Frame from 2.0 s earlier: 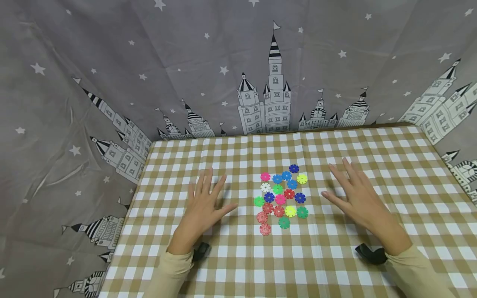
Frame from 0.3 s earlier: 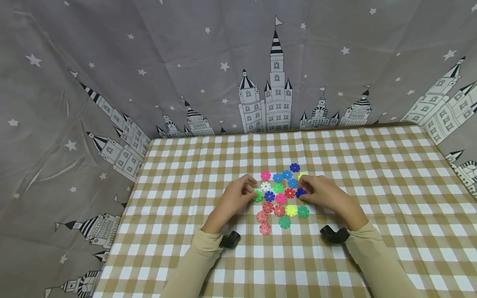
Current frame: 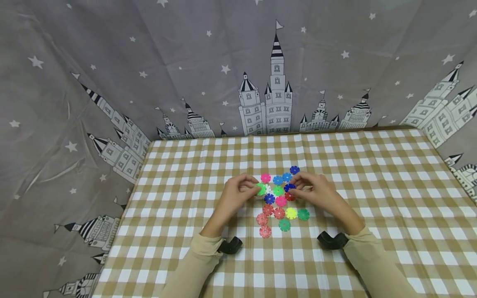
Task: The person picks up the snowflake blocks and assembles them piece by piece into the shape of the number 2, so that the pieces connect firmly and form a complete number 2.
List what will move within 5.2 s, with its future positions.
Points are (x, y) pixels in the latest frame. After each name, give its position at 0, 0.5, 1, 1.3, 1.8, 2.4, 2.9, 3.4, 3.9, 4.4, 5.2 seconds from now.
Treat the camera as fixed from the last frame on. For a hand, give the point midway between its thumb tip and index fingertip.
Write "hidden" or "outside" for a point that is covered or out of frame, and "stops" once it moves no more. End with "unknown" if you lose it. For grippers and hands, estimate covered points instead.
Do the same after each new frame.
bright green snowflake block: (261, 190) (265, 187) (264, 179) (264, 181) (263, 182) (263, 182) (262, 179) stops
dark blue snowflake block: (290, 188) (276, 185) (275, 177) (274, 178) (274, 181) (272, 182) (272, 178) stops
yellow snowflake block: (302, 180) (302, 180) (302, 180) (302, 180) (302, 180) (302, 180) (302, 180) (303, 180) (303, 180) (291, 173) (280, 176)
left hand: (251, 186) (254, 183) (253, 176) stops
right hand: (280, 188) (267, 187) (265, 180) (264, 181) (265, 184) (263, 184) (269, 179) (292, 180) (294, 180) (283, 172) (272, 174)

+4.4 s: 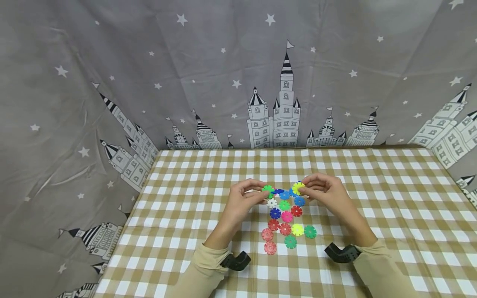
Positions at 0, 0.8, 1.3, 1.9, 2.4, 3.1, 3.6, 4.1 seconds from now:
bright green snowflake block: (268, 192) (268, 192) (266, 192) (266, 192) (269, 210) (262, 215) stops
dark blue snowflake block: (279, 191) (279, 191) (277, 191) (276, 192) (275, 203) (268, 206) stops
yellow snowflake block: (298, 188) (288, 191) (290, 188) (284, 190) (280, 195) (274, 199) stops
right hand: (291, 186) (280, 188) (283, 186) (279, 189) (273, 192) (275, 193) (286, 209) (286, 211)

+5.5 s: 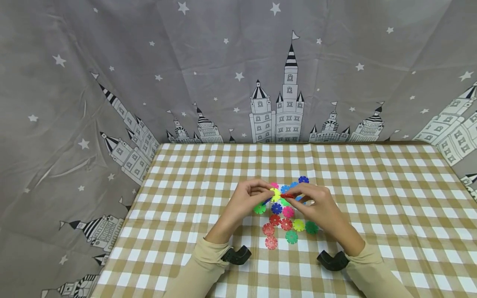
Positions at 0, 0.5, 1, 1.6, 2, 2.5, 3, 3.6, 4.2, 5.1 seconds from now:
bright green snowflake block: (260, 208) (259, 212) (258, 213) (261, 208) (264, 197) (265, 202) (264, 210) (259, 210) stops
dark blue snowflake block: (266, 201) (266, 206) (264, 205) (267, 201) (273, 193) (273, 196) (270, 203) (265, 203) stops
light blue snowflake block: hidden hidden hidden hidden hidden hidden hidden (300, 200) (300, 201) (291, 192)
right hand: (276, 199) (276, 203) (272, 205) (275, 199) (280, 191) (278, 193) (275, 196) (287, 197) (291, 199) (284, 192)

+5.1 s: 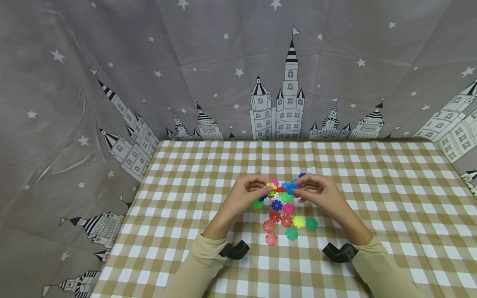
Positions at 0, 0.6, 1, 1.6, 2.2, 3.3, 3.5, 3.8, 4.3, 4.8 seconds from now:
bright green snowflake block: (258, 204) (257, 210) (256, 210) (255, 211) (261, 218) (257, 225) stops
dark blue snowflake block: (263, 198) (263, 204) (262, 205) (261, 206) (266, 210) (259, 217) stops
yellow snowflake block: (271, 190) (270, 195) (269, 197) (269, 198) (270, 202) (261, 207) stops
red snowflake block: (280, 190) (280, 194) (279, 197) (279, 199) (278, 198) (268, 201) stops
light blue snowflake block: (291, 189) (290, 193) (288, 197) (287, 198) (287, 195) (277, 196) stops
dark green snowflake block: (312, 223) (312, 223) (312, 223) (312, 223) (312, 223) (309, 222) (311, 222) (312, 223) (297, 200) (286, 196)
left hand: (263, 187) (268, 194) (266, 197) (266, 198) (266, 194) stops
right hand: (284, 188) (282, 192) (281, 195) (279, 198) (279, 192) (293, 218) (298, 223) (300, 224) (289, 201) (279, 198)

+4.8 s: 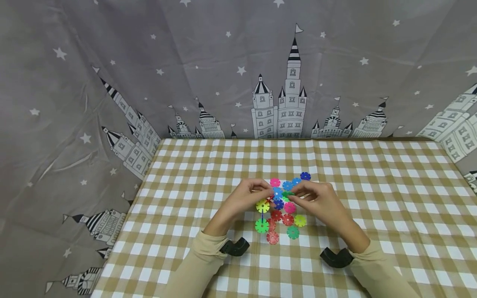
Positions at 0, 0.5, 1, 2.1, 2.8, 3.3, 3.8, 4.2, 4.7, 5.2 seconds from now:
bright green snowflake block: (262, 226) (256, 225) (255, 224) (262, 222) (263, 223) (259, 223) (258, 224) (258, 223) (263, 237) (259, 232)
dark blue snowflake block: (262, 217) (257, 216) (257, 215) (262, 214) (263, 214) (260, 214) (259, 215) (258, 215) (260, 230) (255, 224)
yellow snowflake block: (263, 206) (258, 207) (258, 206) (260, 204) (261, 204) (260, 205) (260, 205) (259, 206) (257, 220) (252, 215)
red snowflake block: (269, 199) (266, 201) (266, 200) (267, 198) (268, 198) (266, 199) (265, 199) (265, 199) (261, 212) (254, 206)
light blue snowflake block: (277, 194) (275, 196) (275, 196) (274, 192) (275, 192) (274, 194) (274, 193) (273, 194) (267, 206) (259, 200)
dark green snowflake block: (288, 195) (285, 198) (284, 197) (283, 190) (285, 191) (283, 193) (283, 193) (282, 193) (275, 202) (268, 196)
yellow snowflake block: (300, 220) (300, 220) (300, 220) (301, 218) (296, 194) (292, 196) (290, 194) (290, 194) (284, 199) (275, 192)
right hand: (280, 197) (277, 200) (275, 197) (291, 216) (287, 191) (285, 192) (284, 189) (285, 190) (277, 195) (278, 204)

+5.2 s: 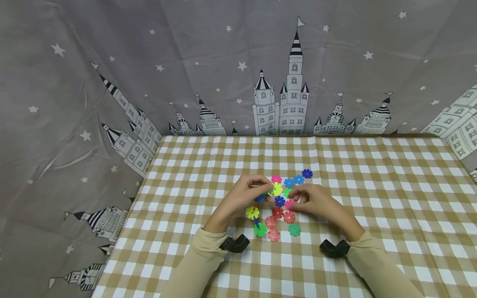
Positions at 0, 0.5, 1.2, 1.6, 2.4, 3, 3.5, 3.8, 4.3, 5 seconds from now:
bright green snowflake block: (260, 229) (261, 229) (259, 229) (256, 229) (269, 225) (276, 223) (276, 224) (276, 224) (279, 225) (278, 229)
dark blue snowflake block: (256, 222) (257, 223) (256, 222) (252, 222) (264, 220) (268, 219) (269, 219) (269, 220) (273, 221) (271, 226)
yellow snowflake block: (253, 213) (253, 213) (251, 212) (248, 212) (258, 213) (261, 212) (262, 214) (262, 214) (265, 216) (263, 221)
red snowflake block: (255, 204) (255, 204) (254, 203) (252, 204) (258, 203) (260, 203) (261, 204) (261, 205) (263, 208) (261, 212)
yellow snowflake block: (277, 190) (276, 190) (274, 188) (275, 191) (273, 182) (270, 179) (272, 181) (272, 182) (274, 185) (271, 188)
pink snowflake block: (291, 205) (292, 207) (284, 191) (285, 195) (282, 184) (280, 180) (281, 181) (282, 182) (283, 184) (281, 187)
red snowflake block: (289, 217) (289, 217) (289, 217) (289, 217) (288, 219) (289, 219) (295, 183) (295, 182) (295, 183) (291, 186)
left hand: (265, 187) (265, 187) (263, 185) (264, 187) (262, 181) (259, 179) (260, 181) (262, 182) (264, 184) (268, 186)
right hand: (279, 201) (282, 206) (277, 195) (276, 200) (277, 214) (278, 218) (283, 182) (282, 178) (279, 179) (282, 184)

